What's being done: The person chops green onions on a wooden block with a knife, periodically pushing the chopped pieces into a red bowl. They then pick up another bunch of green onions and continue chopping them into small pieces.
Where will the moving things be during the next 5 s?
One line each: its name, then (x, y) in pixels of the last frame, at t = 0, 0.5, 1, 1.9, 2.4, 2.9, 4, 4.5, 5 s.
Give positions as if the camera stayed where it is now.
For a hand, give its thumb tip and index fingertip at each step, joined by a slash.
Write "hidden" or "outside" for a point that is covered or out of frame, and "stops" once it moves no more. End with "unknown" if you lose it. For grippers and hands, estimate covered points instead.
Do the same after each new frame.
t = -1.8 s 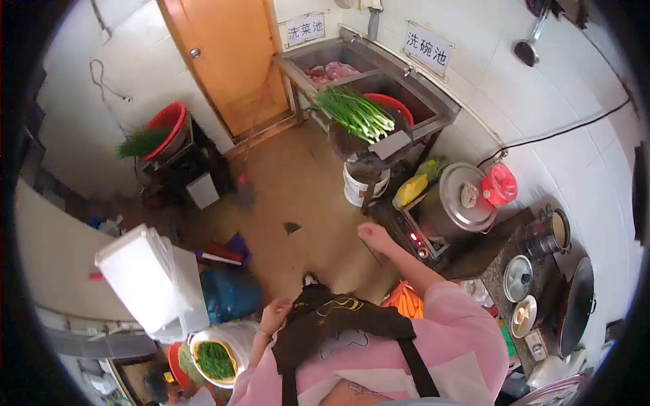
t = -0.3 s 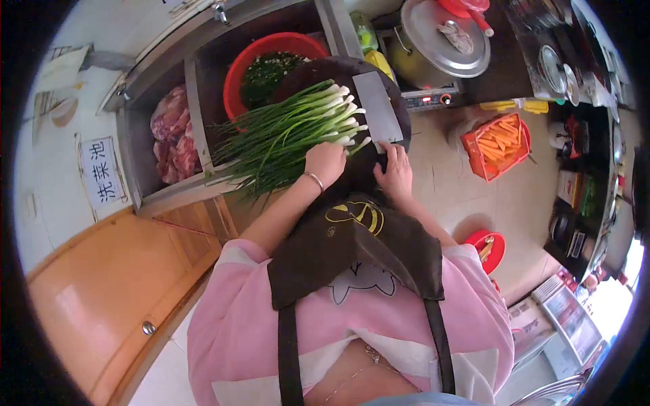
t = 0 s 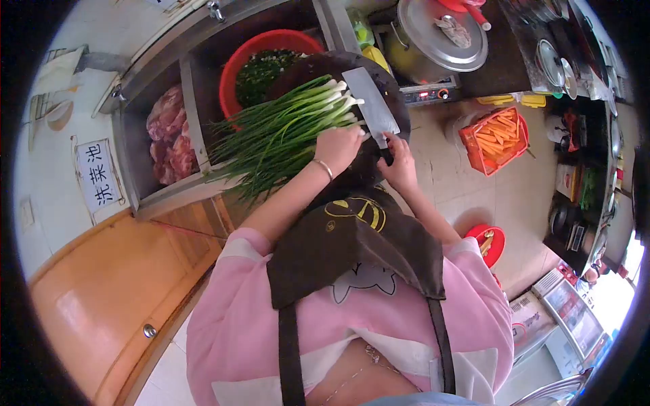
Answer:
steel cleaver: (372, 108) (374, 105) (354, 109) (343, 107) (351, 95) (334, 95) (322, 90) (319, 81) (303, 84)
bunch of green onions: (289, 130) (298, 136) (293, 146) (289, 151) (280, 153) (281, 149) (281, 142) (279, 154) (276, 155)
left hand: (361, 138)/(355, 135) (306, 98)/(292, 78) (340, 166)/(322, 103) (326, 129)/(297, 84) (329, 159)/(316, 106) (329, 152)/(313, 109) stops
right hand: (382, 160)/(386, 135) (387, 148)/(388, 135) (374, 154)/(373, 141) (367, 149)/(369, 135) (374, 129)/(379, 125) (375, 132)/(379, 126) (365, 126)/(365, 121) (358, 116)/(364, 109) (346, 115)/(347, 111)

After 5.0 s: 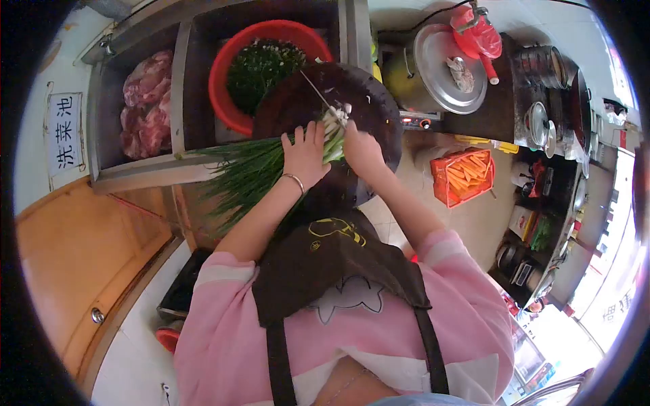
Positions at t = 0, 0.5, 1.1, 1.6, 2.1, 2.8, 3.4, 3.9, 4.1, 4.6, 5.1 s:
steel cleaver: (321, 96) (351, 134) (347, 131) (321, 95) (331, 115) (337, 127) (337, 132) (310, 94) (326, 108) (308, 100) (333, 141)
right hand: (349, 137)/(351, 133) (372, 180)/(376, 172) (370, 170)/(374, 166) (345, 131)/(348, 126) (351, 156)/(357, 151) (355, 168)/(360, 162) (360, 172)/(367, 166) (333, 128)/(335, 121) (351, 147)/(355, 144) (332, 140)/(336, 134) (357, 183)/(360, 177)

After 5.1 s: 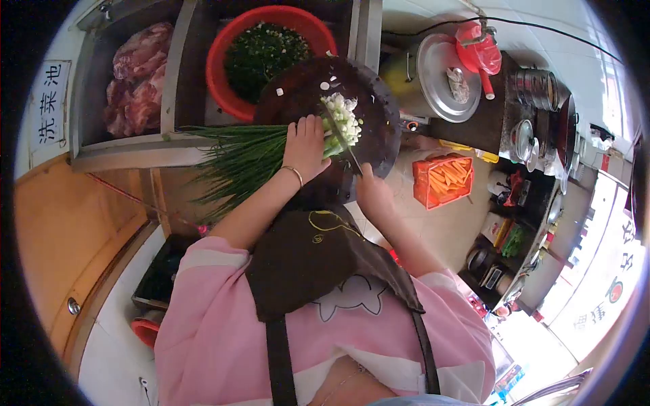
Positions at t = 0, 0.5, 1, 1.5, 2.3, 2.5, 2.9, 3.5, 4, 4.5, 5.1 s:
steel cleaver: (341, 137) (328, 92) (335, 127) (341, 128) (339, 135) (333, 138) (324, 101) (309, 97) (340, 132) (313, 101) (341, 115)
left hand: (328, 158)/(317, 118) (326, 171)/(313, 113) (317, 167)/(308, 120) (317, 169)/(308, 122) (316, 168)/(304, 124) (317, 167)/(305, 123) (315, 167)/(304, 125) (319, 166)/(307, 124) (317, 167)/(304, 124) (318, 169)/(305, 126) (299, 120)/(291, 123)
right hand: (361, 180)/(364, 175) (346, 133)/(351, 124) (350, 170)/(355, 164) (358, 172)/(365, 167) (357, 180)/(362, 176) (348, 180)/(353, 177) (339, 141)/(345, 137) (326, 134)/(333, 128) (356, 176)/(363, 172) (330, 143)/(336, 135) (352, 156)/(359, 152)

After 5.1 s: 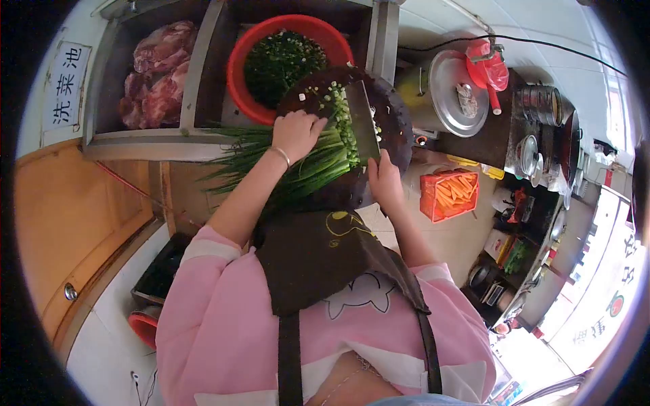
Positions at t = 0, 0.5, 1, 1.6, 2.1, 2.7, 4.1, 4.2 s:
steel cleaver: (362, 122) (370, 129) (360, 138) (330, 116) (349, 156) (348, 137) (328, 106) (339, 109)
bunch of green onions: (286, 157) (290, 161) (282, 158) (273, 161) (273, 166) (276, 159) (272, 165) (277, 165)
left hand: (323, 123)/(314, 126) (319, 107)/(318, 105) (326, 186)/(318, 129) (324, 180)/(319, 135) (326, 180)/(315, 138) (327, 166)/(313, 127) (323, 172)/(315, 129) (321, 177)/(320, 134)
right hand: (370, 160)/(376, 157) (376, 168)/(381, 169) (370, 180)/(377, 178) (342, 155)/(350, 152) (363, 195)/(369, 191) (363, 181)/(370, 177) (339, 148)/(346, 143) (347, 146)/(354, 142)

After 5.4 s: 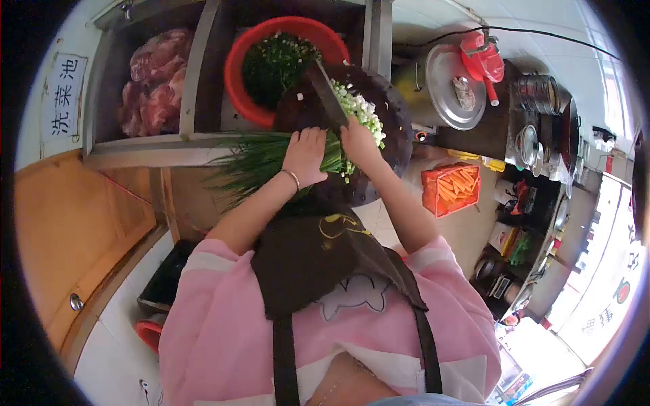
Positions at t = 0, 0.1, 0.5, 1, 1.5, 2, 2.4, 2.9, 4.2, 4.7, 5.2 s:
steel cleaver: (328, 94) (341, 95) (332, 111) (334, 100) (322, 105) (337, 130) (334, 96) (326, 111) (323, 108) (331, 133) (327, 106)
left hand: (323, 174)/(323, 131) (324, 170)/(325, 126) (326, 169)/(322, 126) (317, 177)/(312, 125) (315, 174)/(314, 127) (314, 173)/(312, 127) (316, 173)/(311, 128) (323, 168)/(310, 129) (325, 167)/(308, 131) (320, 168)/(308, 131) (320, 175)/(300, 131)
right hand: (343, 131)/(348, 125) (356, 130)/(360, 128) (347, 149)/(353, 143) (348, 135)/(353, 131) (341, 141)/(346, 137) (356, 166)/(362, 161) (349, 131)/(355, 128) (342, 149)/(348, 144) (334, 149)/(341, 144) (354, 165)/(360, 159) (349, 142)/(356, 135)

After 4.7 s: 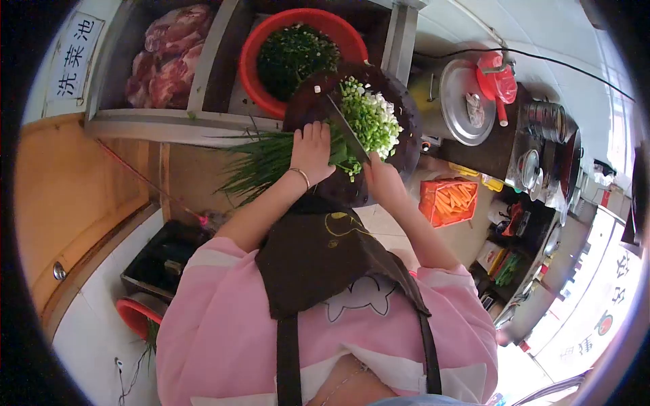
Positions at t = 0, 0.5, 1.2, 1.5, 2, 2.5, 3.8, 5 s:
steel cleaver: (346, 129) (347, 101) (337, 93) (342, 137) (337, 101) (334, 127) (353, 130) (371, 189)
left hand: (330, 163)/(324, 124) (329, 170)/(316, 122) (327, 172)/(312, 130) (328, 169)/(314, 129) (327, 166)/(310, 127) stops
right hand: (365, 164)/(372, 160) (365, 140)/(372, 135) (352, 126)/(359, 121) (367, 170)/(373, 162) (356, 137)/(362, 133) (349, 167)/(355, 160) (367, 170)/(372, 166) (384, 218)/(388, 216)

